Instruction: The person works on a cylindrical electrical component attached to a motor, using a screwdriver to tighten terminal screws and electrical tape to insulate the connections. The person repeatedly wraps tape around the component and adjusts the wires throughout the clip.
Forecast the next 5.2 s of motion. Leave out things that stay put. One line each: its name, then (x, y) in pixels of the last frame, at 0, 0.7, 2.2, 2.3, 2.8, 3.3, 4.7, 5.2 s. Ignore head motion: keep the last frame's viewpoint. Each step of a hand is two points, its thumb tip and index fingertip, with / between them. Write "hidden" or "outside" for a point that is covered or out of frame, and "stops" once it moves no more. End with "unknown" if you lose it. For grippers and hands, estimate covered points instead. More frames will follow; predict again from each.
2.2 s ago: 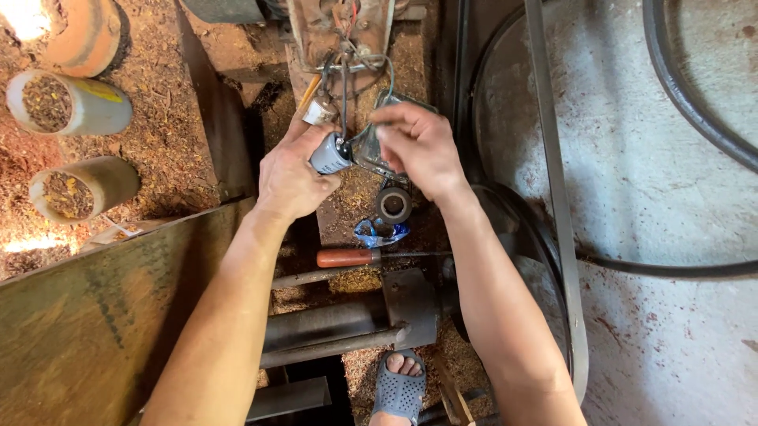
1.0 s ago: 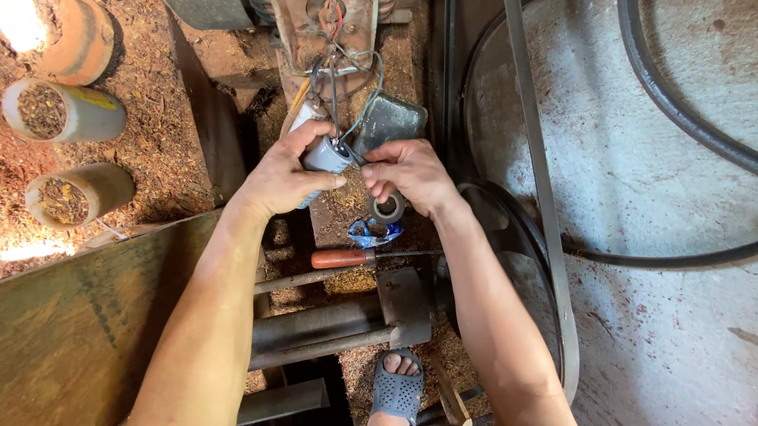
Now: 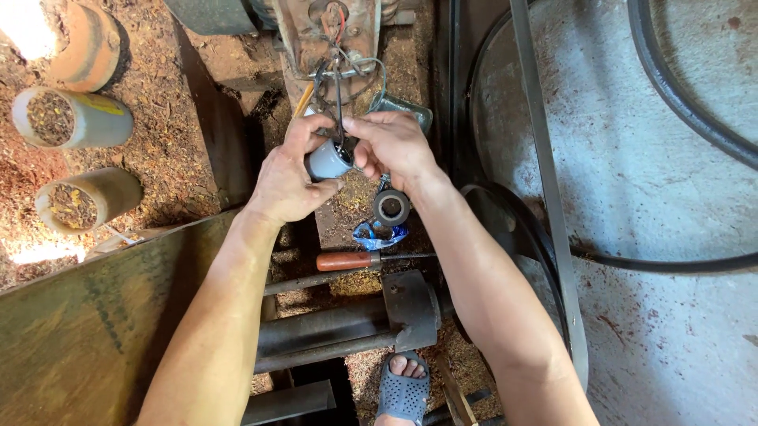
gray cylindrical capacitor: (328, 162) (327, 162) (326, 161) (323, 160) (319, 160) (314, 162) (340, 145) (342, 144)
left hand: (333, 185)/(326, 123) (339, 191)/(334, 111) (332, 183)/(334, 138) (334, 186)/(337, 137) (329, 187)/(326, 123) (329, 188)/(333, 140) (355, 162)/(344, 124) (347, 166)/(319, 111)
right hand: (350, 118)/(354, 133) (359, 166)/(329, 135) (353, 123)/(351, 143) (365, 128)/(351, 131) (346, 141)/(339, 135) (382, 133)/(362, 111) (352, 143)/(357, 127) (417, 228)/(401, 219)

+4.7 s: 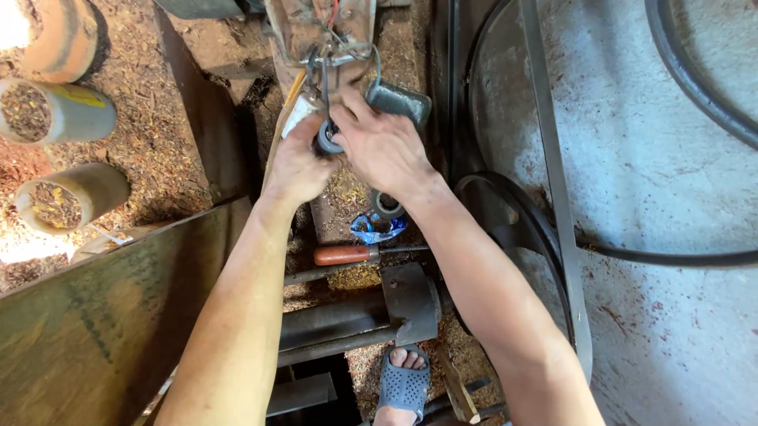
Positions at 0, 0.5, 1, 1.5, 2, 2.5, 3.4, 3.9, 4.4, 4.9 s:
gray cylindrical capacitor: (328, 138) (326, 132) (357, 180) stops
roll of black electrical tape: (388, 202) (392, 198) (404, 306) hidden outside outside hidden hidden hidden hidden
left hand: (346, 156)/(334, 116) (338, 160)/(306, 102) (364, 297)/(384, 268) outside outside outside outside outside outside outside
right hand: (342, 136)/(347, 119) (411, 221)/(395, 212) (435, 330)/(407, 301) unknown

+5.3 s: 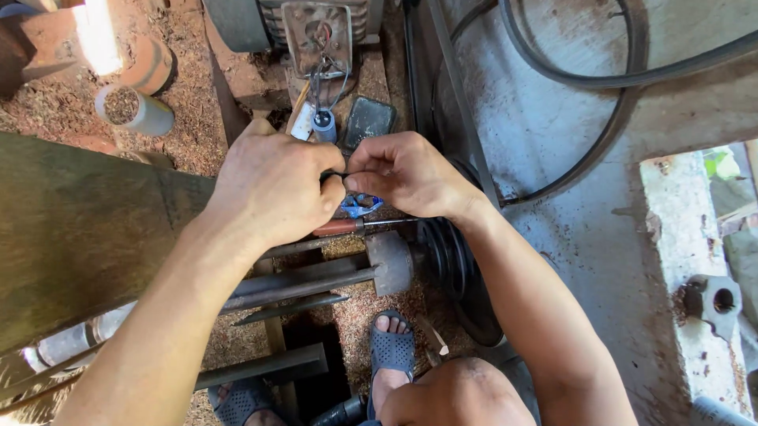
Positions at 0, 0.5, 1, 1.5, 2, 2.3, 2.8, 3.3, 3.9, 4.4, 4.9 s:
gray cylindrical capacitor: (323, 125) (323, 125) (323, 125) (323, 125) (325, 117) (350, 130) (337, 136) (318, 141) (323, 129) stops
roll of black electrical tape: hidden hidden hidden (385, 65) (383, 113) (383, 113) (383, 113) hidden hidden hidden hidden
strip of black electrical tape: (343, 178) (360, 155) (434, 150) (415, 154) (396, 163) (384, 142) (363, 103) (345, 107) (329, 110) (328, 114) (327, 118)
left hand: (336, 182)/(331, 181) (353, 155)/(346, 156) (387, 141)/(390, 113) (380, 132)/(385, 108) (341, 126)/(318, 103) (370, 139)/(340, 120) (351, 143)/(333, 117) (334, 155)/(316, 125) (335, 149)/(308, 114) (330, 147)/(319, 115) (330, 153)/(324, 121)
right hand: (351, 186)/(352, 183) (364, 162)/(366, 156) (443, 151)/(446, 140) (415, 156)/(419, 142) (403, 160)/(397, 146) (398, 140)/(389, 129) (384, 118)/(373, 94) (335, 119)/(323, 87) (331, 114)/(336, 92) (328, 116)/(339, 99) (334, 117)/(338, 100)

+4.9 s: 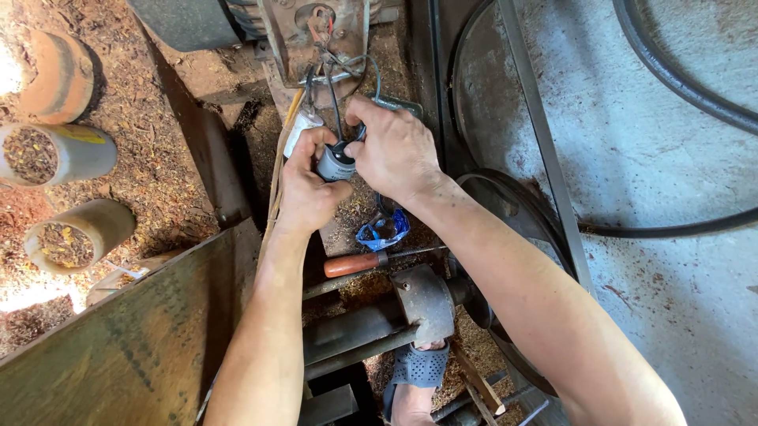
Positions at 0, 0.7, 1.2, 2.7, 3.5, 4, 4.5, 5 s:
gray cylindrical capacitor: (335, 164) (332, 161) (332, 165) (330, 165) (387, 141) (383, 131) (381, 129) (375, 135)
strip of black electrical tape: (340, 150) (354, 145) (363, 147) (344, 148) (364, 117) (355, 126) (342, 134) (353, 140)
left hand: (343, 185)/(333, 146) (341, 183)/(327, 143) (344, 190)/(330, 144) (356, 181)/(323, 142) (355, 127)/(352, 91) (349, 133)/(346, 128) (342, 156)/(338, 148) (350, 150)/(348, 138)
right hand: (350, 149)/(353, 123) (382, 143)/(370, 121) (369, 163)/(359, 146) (361, 156)/(367, 137) (392, 153)/(372, 112) (389, 154)/(373, 112) (373, 156)/(373, 104) (366, 158)/(373, 114)

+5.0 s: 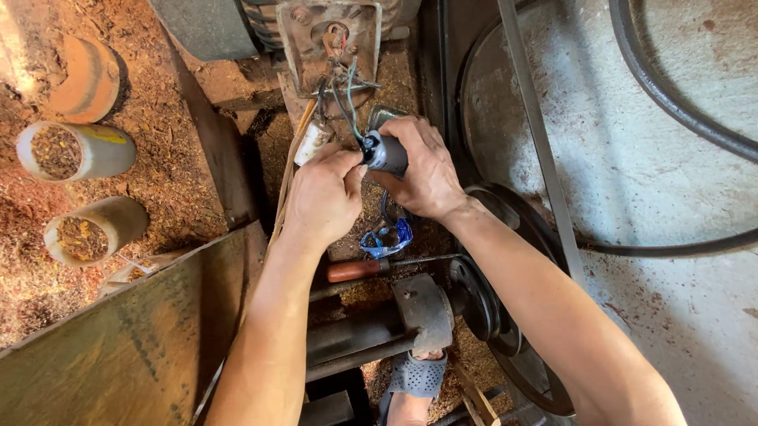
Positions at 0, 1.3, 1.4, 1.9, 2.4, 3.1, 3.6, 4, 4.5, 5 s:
gray cylindrical capacitor: (385, 154) (385, 158) (387, 158) (388, 157) (390, 160) (386, 156) (385, 159) (389, 158) (398, 169) (408, 169)
strip of black electrical tape: (364, 156) (377, 147) (380, 146) (374, 146) (386, 150) (376, 139) (367, 143) (374, 142) (372, 134) (370, 137)
left hand: (360, 166)/(359, 154) (354, 153)/(373, 136) (344, 144)/(372, 132) (372, 155)/(377, 136) (381, 154)/(397, 135) (361, 127)/(375, 116) (352, 128)/(371, 120) (356, 128)/(368, 110) (356, 155)/(358, 106) (370, 153)/(371, 138)
right hand: (375, 174)/(384, 133) (373, 184)/(380, 132) (373, 184)/(379, 132) (381, 180)/(382, 130) (381, 180)/(378, 136) (383, 179)/(390, 125) (380, 182)/(384, 133) (383, 178)/(391, 132) (387, 175)/(375, 127) (406, 165)/(380, 126)

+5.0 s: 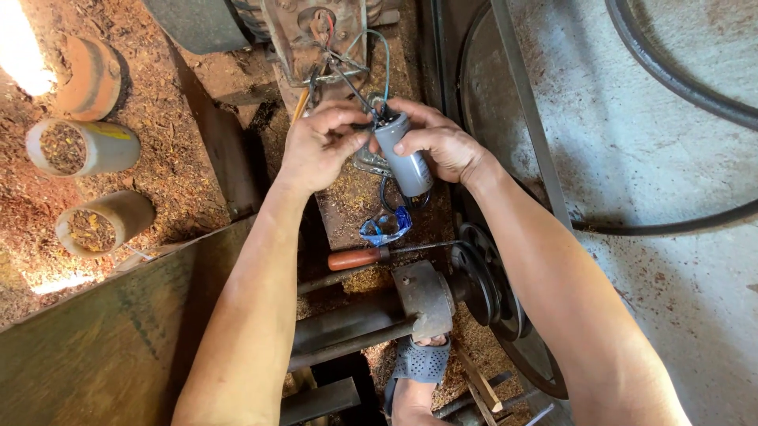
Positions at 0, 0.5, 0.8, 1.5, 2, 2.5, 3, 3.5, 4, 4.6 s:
gray cylindrical capacitor: (403, 155) (385, 134) (377, 142) (386, 140) (389, 141) (386, 143) (386, 142) (388, 142) (376, 144) (373, 146)
left hand: (365, 141)/(366, 126) (357, 152)/(356, 152) (358, 151)/(354, 152) (341, 129)/(355, 114) (371, 143)/(368, 132) (352, 134)/(379, 133) (355, 146)/(369, 135) (364, 153)/(371, 142) (358, 127)/(354, 122) (345, 123)/(347, 119)
right hand: (399, 150)/(373, 113) (374, 165)/(371, 116) (371, 161)/(378, 115) (372, 164)/(388, 111) (373, 163)/(386, 113) (373, 168)/(380, 118) (373, 165)/(383, 115) (375, 167)/(383, 117) (365, 170)/(375, 117) (365, 170)/(368, 119)

